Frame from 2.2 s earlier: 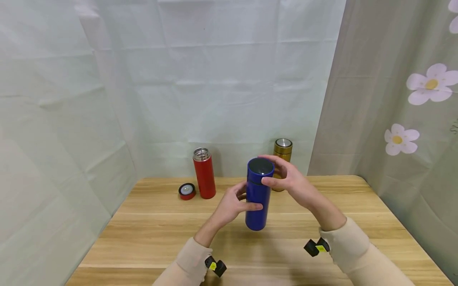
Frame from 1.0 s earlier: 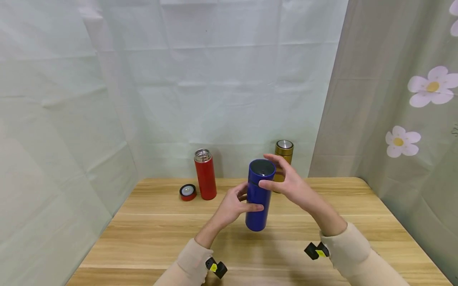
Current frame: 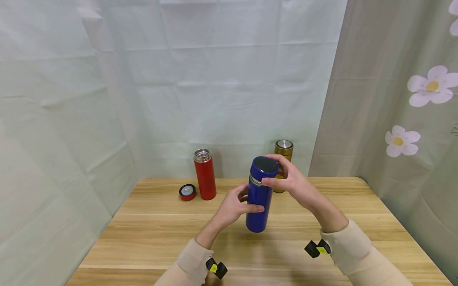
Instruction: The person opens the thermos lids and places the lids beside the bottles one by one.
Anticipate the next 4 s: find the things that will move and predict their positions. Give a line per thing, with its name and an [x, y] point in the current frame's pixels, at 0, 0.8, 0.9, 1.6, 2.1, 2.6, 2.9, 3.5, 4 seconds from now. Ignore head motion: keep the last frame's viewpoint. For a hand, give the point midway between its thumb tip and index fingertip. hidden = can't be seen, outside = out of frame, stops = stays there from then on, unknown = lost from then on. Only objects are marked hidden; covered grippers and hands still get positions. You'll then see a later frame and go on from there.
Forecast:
blue thermos bottle: [258, 205] [258, 205] [258, 204] [257, 200] [256, 197] [254, 197] [254, 197] [255, 195] [263, 189]
blue thermos lid: [265, 168] [265, 166] [265, 165] [272, 159] [279, 159] [281, 160] [280, 162] [286, 164] [296, 166]
right hand: [256, 169] [257, 164] [258, 163] [264, 159] [268, 157] [273, 158] [273, 161] [282, 163] [294, 167]

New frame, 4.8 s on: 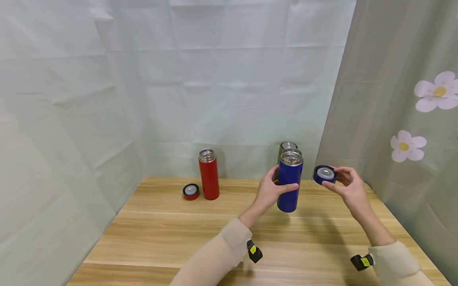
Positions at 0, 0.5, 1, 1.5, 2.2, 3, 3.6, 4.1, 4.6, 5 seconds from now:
blue thermos bottle: [289, 182] [310, 181] [321, 177] [326, 177] [327, 178] stops
blue thermos lid: [325, 176] [336, 179] [342, 181] [348, 190] [341, 199] stops
left hand: [284, 175] [303, 174] [315, 172] [321, 175] [321, 176] [317, 175] [312, 173] [299, 174] [275, 173] [263, 173]
right hand: [323, 177] [332, 179] [338, 182] [344, 191] [337, 199] [337, 192] [348, 180] [349, 173] [331, 175] [304, 175]

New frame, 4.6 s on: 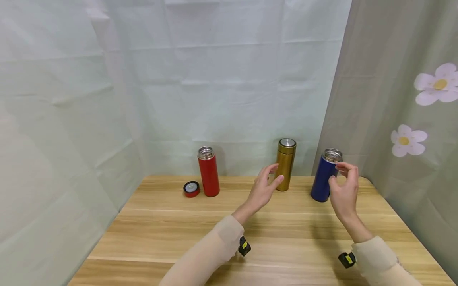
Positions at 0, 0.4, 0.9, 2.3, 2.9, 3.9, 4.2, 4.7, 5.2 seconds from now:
left hand: [273, 170] [261, 170] [249, 171] [248, 169] [253, 163] [252, 158] [252, 158] [249, 157] [244, 158]
right hand: [329, 171] [302, 171] [288, 174] [288, 164] [284, 160] [279, 162] [277, 163] [278, 163] [271, 163]

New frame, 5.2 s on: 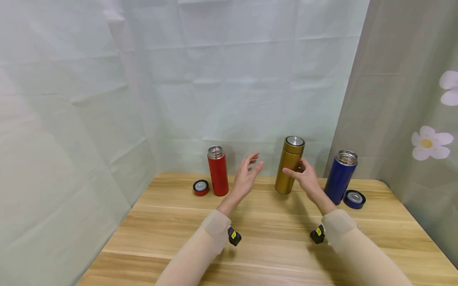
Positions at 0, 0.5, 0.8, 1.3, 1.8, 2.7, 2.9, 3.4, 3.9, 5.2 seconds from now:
gold thermos bottle: [288, 169] [279, 175] [272, 177] [268, 182] [267, 189] [270, 196] [271, 196] stops
gold thermos lid with silver top: [294, 145] [283, 148] [275, 150] [269, 155] [269, 160] [271, 166] [273, 167] [274, 164] stops
left hand: [254, 158] [248, 158] [243, 157] [239, 157] [244, 158] [266, 163] [267, 163] [268, 161] stops
right hand: [281, 163] [271, 168] [264, 171] [259, 174] [259, 180] [262, 186] [262, 186] stops

